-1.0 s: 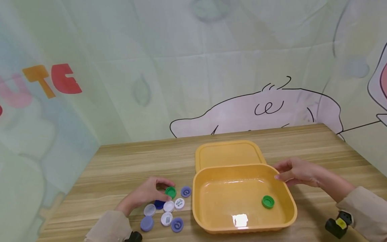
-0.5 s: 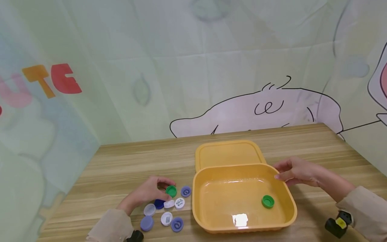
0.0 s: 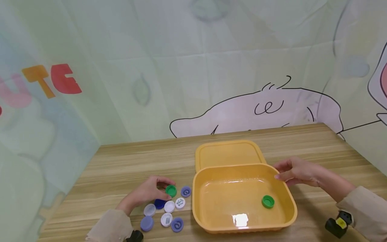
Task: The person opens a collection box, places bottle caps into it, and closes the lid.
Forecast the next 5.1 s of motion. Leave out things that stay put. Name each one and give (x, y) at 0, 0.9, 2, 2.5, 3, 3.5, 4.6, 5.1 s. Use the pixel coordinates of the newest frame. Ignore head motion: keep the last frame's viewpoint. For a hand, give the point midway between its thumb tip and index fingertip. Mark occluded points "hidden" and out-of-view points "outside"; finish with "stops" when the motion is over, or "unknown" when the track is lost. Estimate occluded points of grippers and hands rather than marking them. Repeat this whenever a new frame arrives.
green bottle cap: (171, 191) (171, 183) (174, 181) (178, 179) (185, 177) (195, 174) (214, 173) (219, 172)
left hand: (167, 189) (167, 182) (170, 180) (174, 179) (181, 177) (190, 175) (209, 174) (214, 173)

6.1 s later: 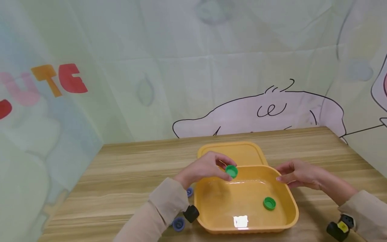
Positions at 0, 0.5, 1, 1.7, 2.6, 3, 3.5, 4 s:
green bottle cap: (231, 171) (238, 174) (247, 178) (252, 191) (262, 204) (267, 215) (268, 219) (268, 219)
green bottle cap: (270, 204) (270, 204) (270, 204) (270, 204) (275, 206) (280, 215) (281, 219) (282, 219)
left hand: (226, 173) (233, 176) (242, 178) (246, 193) (256, 205) (260, 212) (263, 213) (261, 202)

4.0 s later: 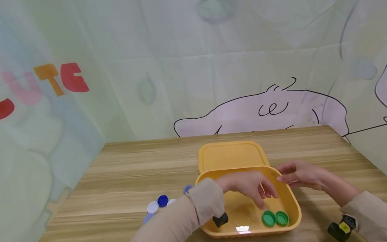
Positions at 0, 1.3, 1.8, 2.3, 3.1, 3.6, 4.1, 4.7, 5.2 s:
white bottle cap: (152, 207) (152, 207) (152, 207) (152, 207) (152, 207) (154, 208) (155, 207) (153, 200) (154, 197)
left hand: (262, 202) (190, 180) (169, 184) (148, 194) (142, 207) (147, 206) (150, 207) (148, 200) (150, 197)

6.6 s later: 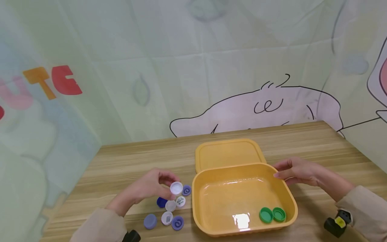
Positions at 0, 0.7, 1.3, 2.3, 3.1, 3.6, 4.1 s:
white bottle cap: (176, 188) (196, 184) (212, 183) (230, 182) (243, 189) (246, 201) (249, 205)
left hand: (171, 189) (191, 186) (205, 186) (223, 184) (235, 191) (238, 200) (241, 206)

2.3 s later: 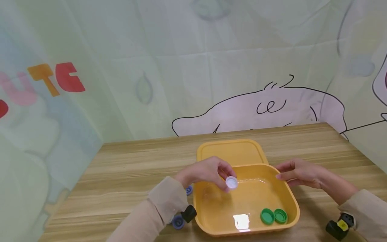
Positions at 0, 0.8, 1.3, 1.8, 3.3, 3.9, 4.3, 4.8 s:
white bottle cap: (232, 182) (245, 190) (247, 201) (250, 206) (254, 221) stops
left hand: (224, 184) (236, 191) (239, 201) (242, 207) (248, 210) (228, 201) (218, 198) (205, 192)

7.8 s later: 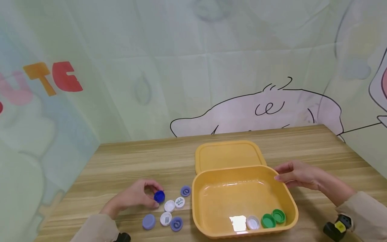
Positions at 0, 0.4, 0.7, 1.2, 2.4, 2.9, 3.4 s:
dark blue bottle cap: (159, 196) (159, 194) (160, 192) (166, 189) (187, 185) (199, 184) (208, 182)
left hand: (154, 196) (155, 194) (156, 192) (161, 190) (183, 185) (193, 185) (202, 184)

